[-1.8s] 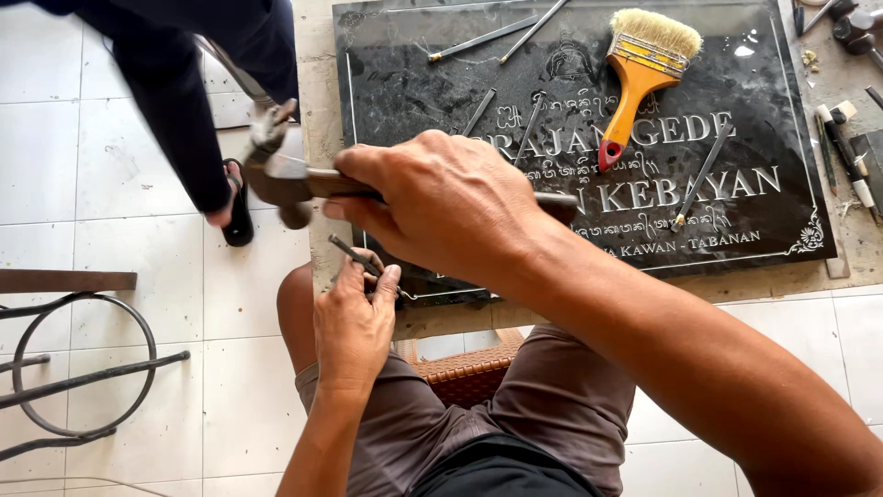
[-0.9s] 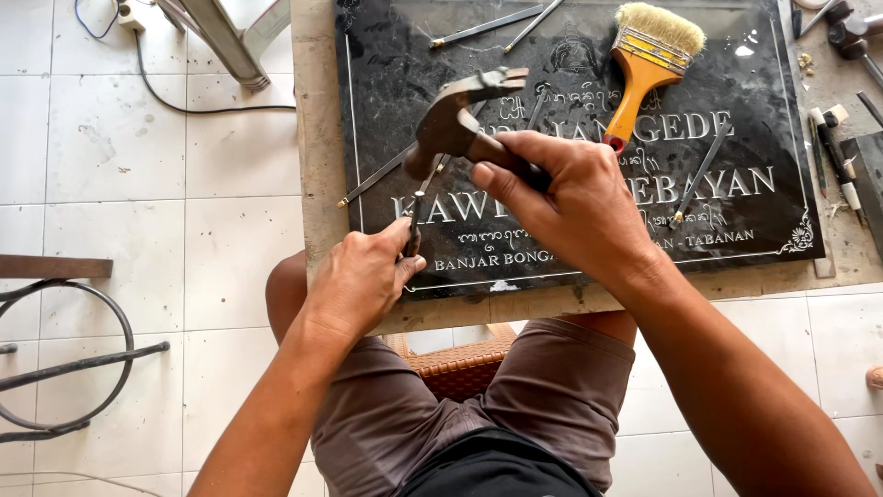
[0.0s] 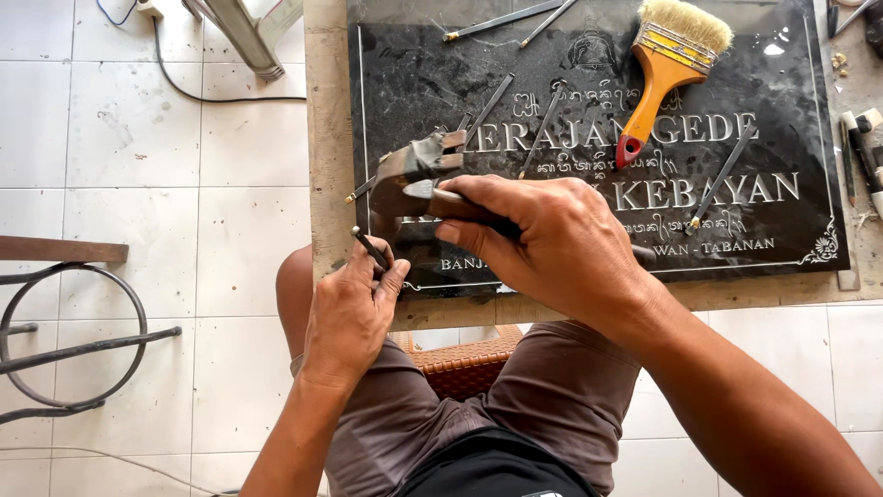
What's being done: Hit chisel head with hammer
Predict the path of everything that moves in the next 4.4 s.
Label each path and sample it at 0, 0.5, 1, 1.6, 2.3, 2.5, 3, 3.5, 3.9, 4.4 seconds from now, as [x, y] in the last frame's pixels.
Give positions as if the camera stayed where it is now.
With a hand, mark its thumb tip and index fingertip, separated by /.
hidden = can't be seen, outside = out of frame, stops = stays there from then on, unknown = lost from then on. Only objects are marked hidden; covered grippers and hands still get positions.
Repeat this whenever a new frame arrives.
claw hammer with dark handle: [462, 206] [418, 200] [324, 207] [345, 227] [313, 283] [300, 325] [538, 201] [563, 215] [562, 209] [381, 234]
thin steel chisel: [378, 257] [381, 257] [350, 265] [353, 276] [367, 300] [353, 297] [317, 288] [280, 278] [373, 267] [372, 261]
left hand: [404, 265]/[388, 262] [405, 264]/[392, 257] [388, 271]/[375, 268] [385, 271]/[363, 272] [393, 286]/[383, 285] [385, 302]/[386, 323] [428, 347]/[428, 281] [321, 283]/[325, 274] [402, 272]/[382, 268] [396, 263]/[383, 270]
right hand: [445, 228]/[447, 186] [403, 221]/[413, 176] [317, 224]/[376, 208] [333, 252]/[344, 207] [325, 295]/[347, 255] [340, 311]/[340, 292] [517, 231]/[513, 219] [545, 218]/[539, 206] [546, 208]/[539, 211] [369, 262]/[365, 236]

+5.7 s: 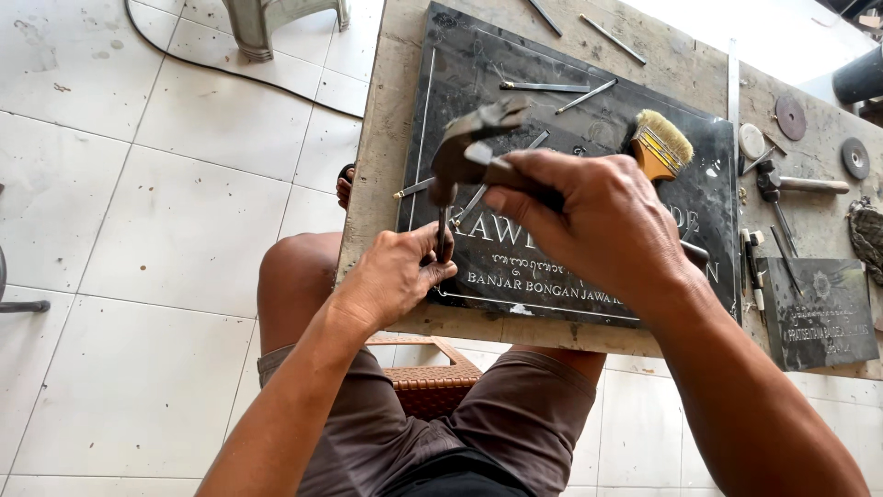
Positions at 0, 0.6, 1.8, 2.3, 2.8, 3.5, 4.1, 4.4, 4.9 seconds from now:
claw hammer with dark handle: [513, 175] [560, 172] [484, 223] [479, 185] [472, 180] [503, 185] [592, 210] [579, 256] [572, 257]
thin steel chisel: [441, 242] [467, 238] [391, 282] [404, 258] [412, 257] [422, 253] [465, 340] [484, 378] [409, 261]
left hand: [455, 269]/[444, 260] [460, 273]/[453, 263] [412, 274]/[393, 266] [427, 264]/[409, 252] [432, 268]/[419, 252] [441, 260]/[424, 246] [403, 274]/[413, 227] [498, 393]/[506, 375] [436, 274]/[419, 261]
right hand: [489, 199]/[493, 183] [548, 189]/[545, 173] [491, 239]/[505, 231] [474, 183]/[504, 197] [470, 194]/[504, 201] [494, 198]/[522, 198] [570, 222]/[564, 228] [567, 254]/[557, 247] [567, 246]/[551, 250]

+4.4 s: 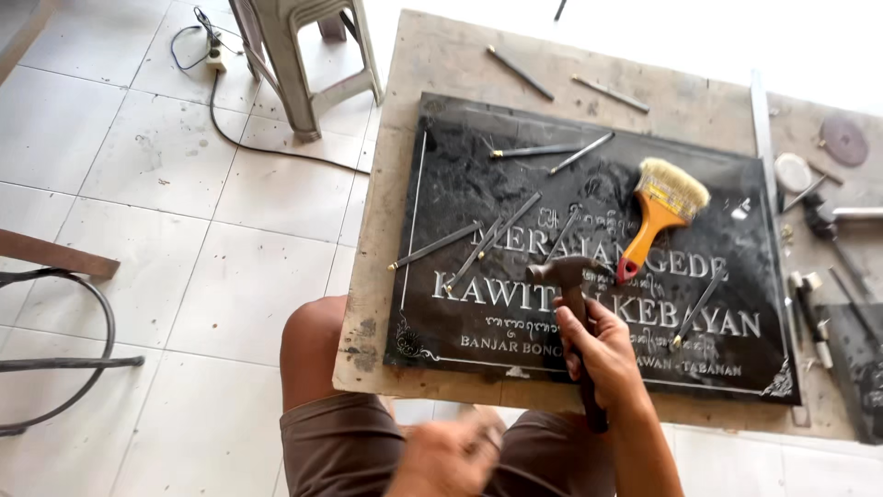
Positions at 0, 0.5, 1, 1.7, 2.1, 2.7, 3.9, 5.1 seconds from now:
claw hammer with dark handle: [575, 312] [566, 313] [455, 303] [429, 272] [471, 243] [559, 253] [522, 274] [367, 308]
thin steel chisel: [483, 439] [398, 326] [403, 322] [423, 311] [437, 301] [483, 298] [417, 316] hidden
left hand: [495, 455]/[508, 436] [422, 337]/[407, 325] [426, 325]/[411, 326] [442, 333]/[429, 323] [447, 330]/[435, 323] [463, 342]/[466, 323] [435, 333]/[422, 302] [393, 371]/[389, 381]
right hand: [561, 310]/[554, 303] [559, 303]/[547, 306] [440, 316]/[438, 297] [410, 283]/[423, 258] [451, 256]/[455, 242] [542, 269]/[543, 263] [502, 290]/[503, 259] [384, 303]/[416, 307]

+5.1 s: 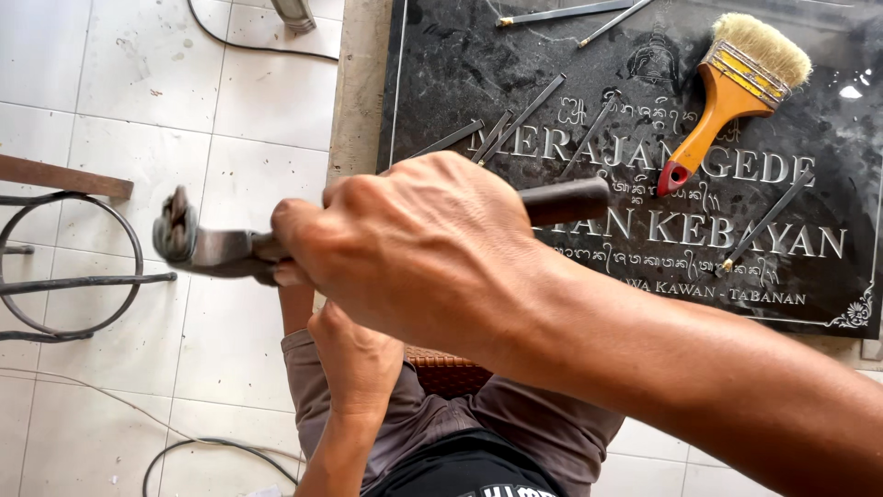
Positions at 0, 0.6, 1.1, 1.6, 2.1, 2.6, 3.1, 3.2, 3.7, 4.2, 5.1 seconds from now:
claw hammer with dark handle: [287, 246] [359, 255] [583, 238] [575, 209] [545, 160] [603, 227] [610, 257] [598, 250] [595, 252] [640, 213] [608, 209]
thin steel chisel: hidden [318, 321] [351, 241] [413, 229] [432, 227] [467, 240] [414, 251] [331, 234] [201, 219] [486, 208] [503, 212]
left hand: [376, 301]/[370, 312] [363, 306]/[354, 318] [388, 268]/[401, 255] [428, 252]/[415, 246] [430, 260]/[426, 244] [446, 271]/[440, 257] [415, 259]/[394, 230] [380, 243]/[349, 217] [213, 226]/[234, 216] [465, 217]/[471, 243] [496, 228]/[491, 257]
right hand: [315, 236]/[355, 241] [371, 294]/[348, 262] [562, 237]/[564, 245] [551, 220]/[553, 208] [512, 183]/[513, 165] [563, 240]/[566, 219] [604, 236]/[593, 240] [589, 235]/[578, 234] [579, 239]/[569, 231] [617, 235]/[617, 215] [590, 230]/[580, 238]

